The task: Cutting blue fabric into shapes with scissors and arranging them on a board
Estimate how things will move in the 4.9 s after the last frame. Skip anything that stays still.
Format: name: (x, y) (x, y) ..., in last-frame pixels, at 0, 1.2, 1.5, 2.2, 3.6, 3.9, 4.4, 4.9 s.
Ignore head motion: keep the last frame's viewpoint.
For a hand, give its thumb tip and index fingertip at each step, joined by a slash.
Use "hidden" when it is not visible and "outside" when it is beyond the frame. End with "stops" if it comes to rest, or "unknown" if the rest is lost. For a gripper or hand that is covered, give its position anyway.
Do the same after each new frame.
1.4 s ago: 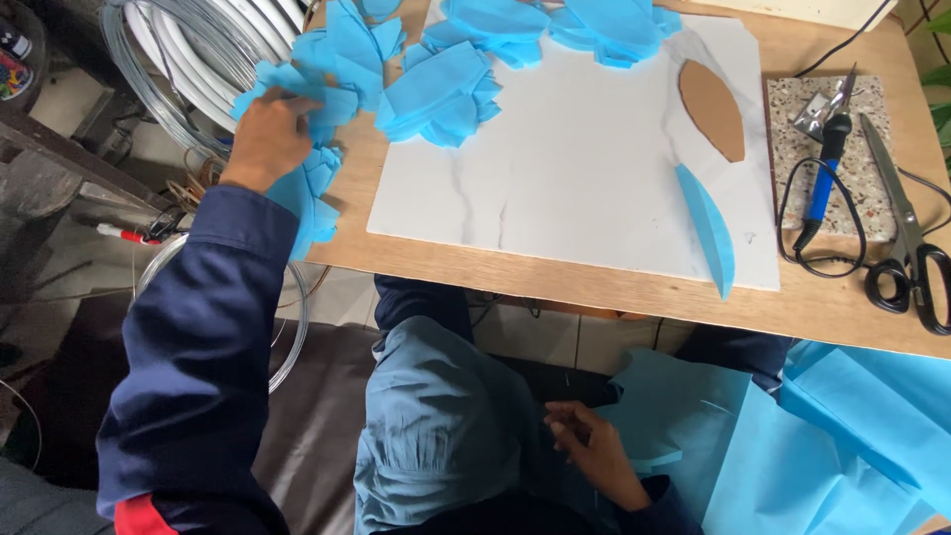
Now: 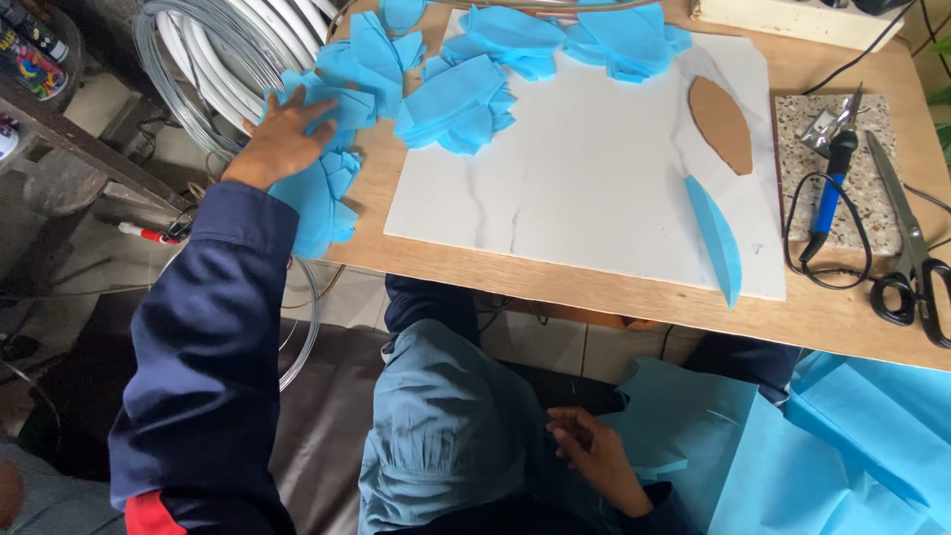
left hand: (332, 126)/(333, 102) (607, 192)/(609, 106) (658, 168)/(650, 84) (471, 244)/(412, 194) (551, 250)/(512, 184) (547, 253)/(511, 187) (325, 31)/outside (363, 67)/(352, 41)
right hand: (558, 434)/(551, 413) (568, 445)/(561, 422) (574, 447)/(567, 425) (568, 450)/(560, 427) (569, 457)/(562, 434) (565, 457)/(558, 434) (563, 453)/(556, 431) (569, 441)/(564, 426)

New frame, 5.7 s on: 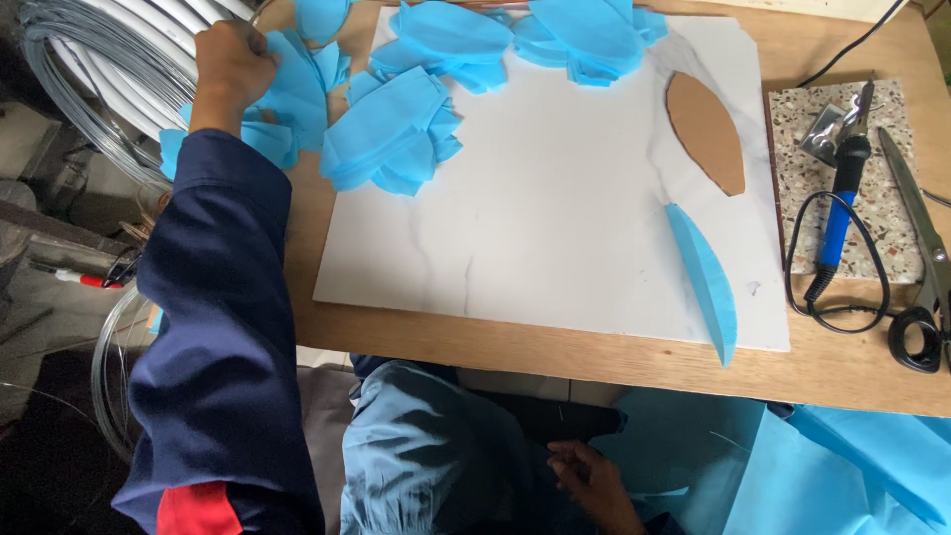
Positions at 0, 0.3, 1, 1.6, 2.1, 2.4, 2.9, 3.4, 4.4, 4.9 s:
stack of blue fabric petals: (251, 262) (251, 262) (251, 262) (251, 262) (251, 262) (251, 262) (251, 262) (251, 262) (215, 274) (215, 265)
stack of blue fabric petals: (300, 83) (301, 83) (303, 81) (306, 74) (304, 71) (305, 71) (279, 58) stops
left hand: (266, 57)/(262, 50) (258, 38)/(254, 30) (280, 94)/(270, 71) (318, 114)/(294, 73) (311, 106)/(288, 76) (289, 76)/(267, 46) unknown
right hand: (557, 466)/(552, 450) (556, 469)/(550, 449) (557, 470)/(553, 453) (557, 466)/(552, 450) (560, 471)/(555, 449) (559, 469)/(553, 447) (485, 458)/(476, 426) (338, 439)/(326, 395) (283, 284)/(273, 283) (305, 255)/(281, 251)

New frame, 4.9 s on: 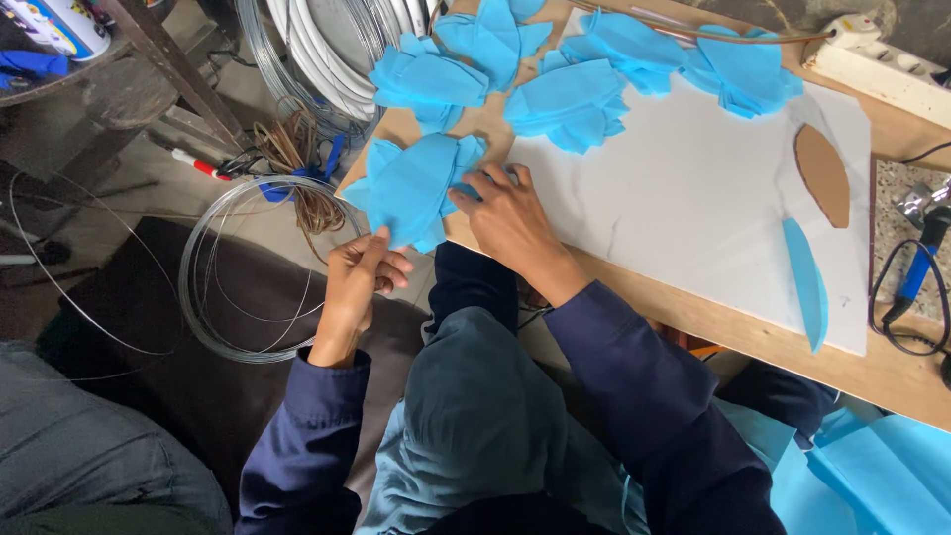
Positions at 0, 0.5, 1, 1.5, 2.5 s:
stack of blue fabric petals: (412, 189) (412, 189) (411, 191) (416, 192) (518, 217)
blue fabric sheet with cut edge: (761, 446) (761, 446) (761, 446) (761, 446) outside
left hand: (382, 228)/(399, 253) (392, 234)/(408, 257) (396, 214)/(405, 242) (375, 216)/(375, 225) (657, 457)/(640, 456)
right hand: (471, 205)/(454, 196) (474, 212)/(454, 200) (474, 221)/(454, 202) (558, 291)/(546, 256) outside

